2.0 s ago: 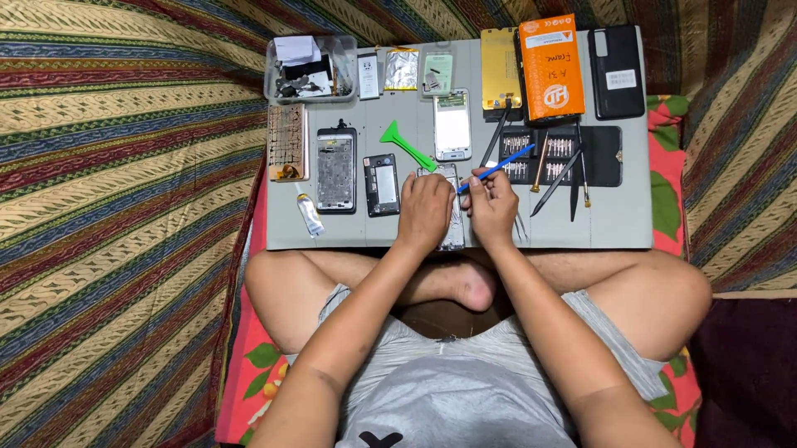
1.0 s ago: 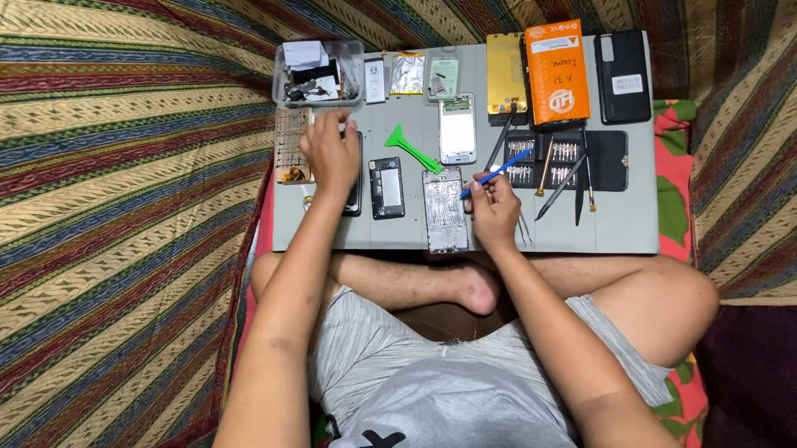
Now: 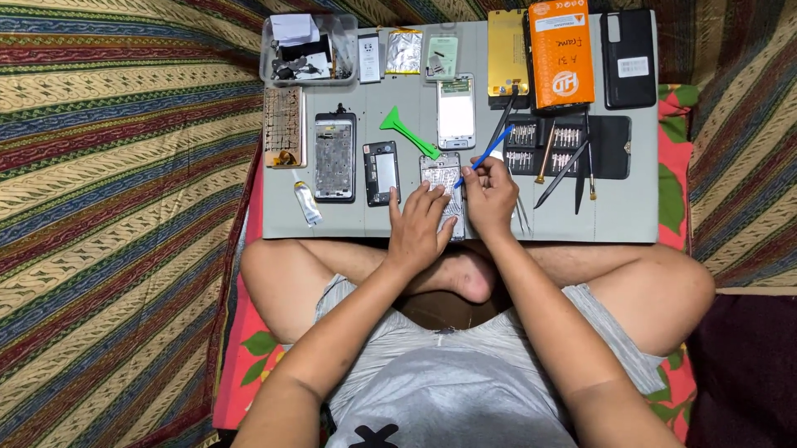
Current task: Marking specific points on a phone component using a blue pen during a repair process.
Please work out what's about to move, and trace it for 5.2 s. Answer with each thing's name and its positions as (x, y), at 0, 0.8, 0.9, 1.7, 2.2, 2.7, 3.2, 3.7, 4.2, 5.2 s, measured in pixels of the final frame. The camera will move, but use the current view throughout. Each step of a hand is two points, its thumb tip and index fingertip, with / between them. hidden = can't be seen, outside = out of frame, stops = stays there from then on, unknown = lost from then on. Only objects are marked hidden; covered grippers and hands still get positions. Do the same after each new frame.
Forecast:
right hand: (468, 168)/(473, 163) (472, 167)/(474, 165) (469, 166)/(471, 163) (462, 167)/(465, 166) (460, 170)/(462, 168) stops

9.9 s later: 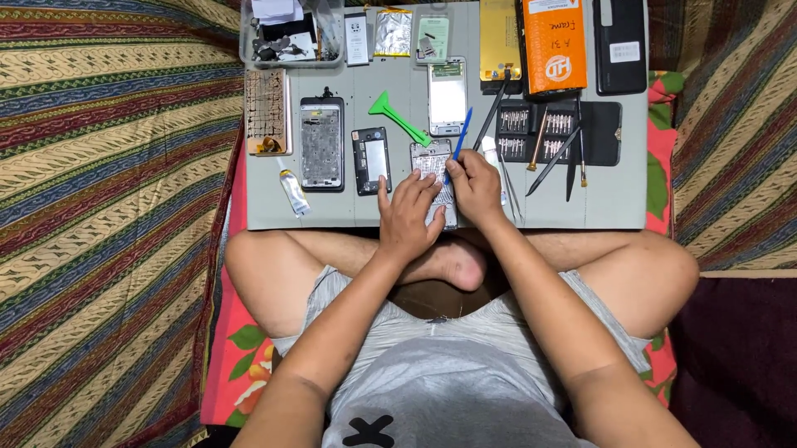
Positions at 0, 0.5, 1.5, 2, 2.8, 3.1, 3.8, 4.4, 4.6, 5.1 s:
blue pen-like pry tool: (458, 146) (451, 147) (456, 147) (451, 148) (463, 144) (451, 148) (456, 149) (452, 147) (458, 147) (482, 151)

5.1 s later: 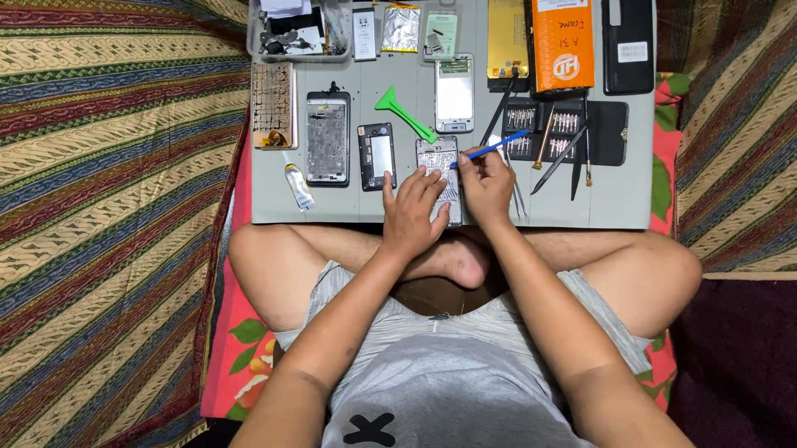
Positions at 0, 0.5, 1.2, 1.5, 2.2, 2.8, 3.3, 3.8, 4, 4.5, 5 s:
blue pen-like pry tool: (489, 149) (496, 201) (489, 196) (503, 188) (494, 180) (475, 178) (424, 108) (484, 160) (471, 171) (407, 94) (501, 149)
silver phone screen panel: (438, 180) (438, 182) (439, 182) (440, 188) (431, 184) (393, 168) (382, 186) (383, 189) (385, 192) (376, 202) (429, 201)
left hand: (448, 204)/(445, 183) (446, 204)/(452, 184) (448, 204)/(443, 180) (444, 212)/(447, 190) (432, 217)/(424, 189) (382, 188)/(382, 177) (377, 202)/(372, 194) (367, 201)/(368, 194) (368, 203)/(368, 198) (362, 212)/(362, 209) (406, 215)/(416, 204)
right hand: (465, 158)/(466, 158) (462, 193)/(468, 192) (466, 178)/(467, 180) (479, 171)/(476, 170) (482, 165)/(477, 156) (465, 165)/(465, 162) (404, 107)/(400, 98) (467, 152)/(464, 147) (459, 156)/(459, 153) (389, 87)/(386, 78) (474, 139)/(477, 135)

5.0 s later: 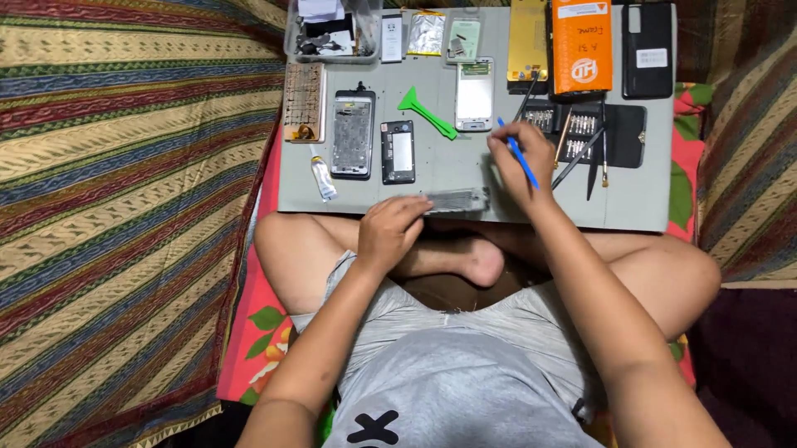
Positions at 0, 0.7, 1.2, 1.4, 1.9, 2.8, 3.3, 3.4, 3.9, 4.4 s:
blue pen-like pry tool: (518, 153) (511, 218) (489, 214) (486, 215) (485, 212) stops
silver phone screen panel: (445, 202) (475, 176) (462, 171) stops
left hand: (422, 215)/(433, 203) (453, 190)/(453, 166) (457, 198)/(449, 177) stops
right hand: (491, 143)/(494, 139) (492, 201)/(494, 191) (470, 202)/(470, 192) (464, 201)/(466, 196) (464, 193)/(469, 197) stops

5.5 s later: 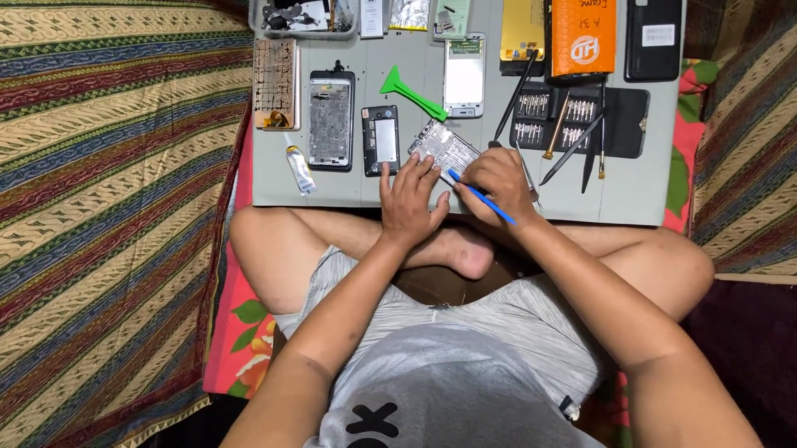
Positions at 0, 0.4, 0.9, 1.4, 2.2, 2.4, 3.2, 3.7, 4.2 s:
blue pen-like pry tool: (481, 197) (481, 192) (481, 193) (483, 195) (491, 206) (495, 201) (489, 195) (489, 194) (489, 179)
right hand: (454, 182)/(462, 183) (455, 178)/(460, 180) (453, 180)/(457, 180) (454, 180)/(457, 180) (461, 184)/(456, 164) (469, 186)/(470, 144) (474, 159)/(477, 155) (491, 164)/(483, 157) (483, 159)/(475, 159)

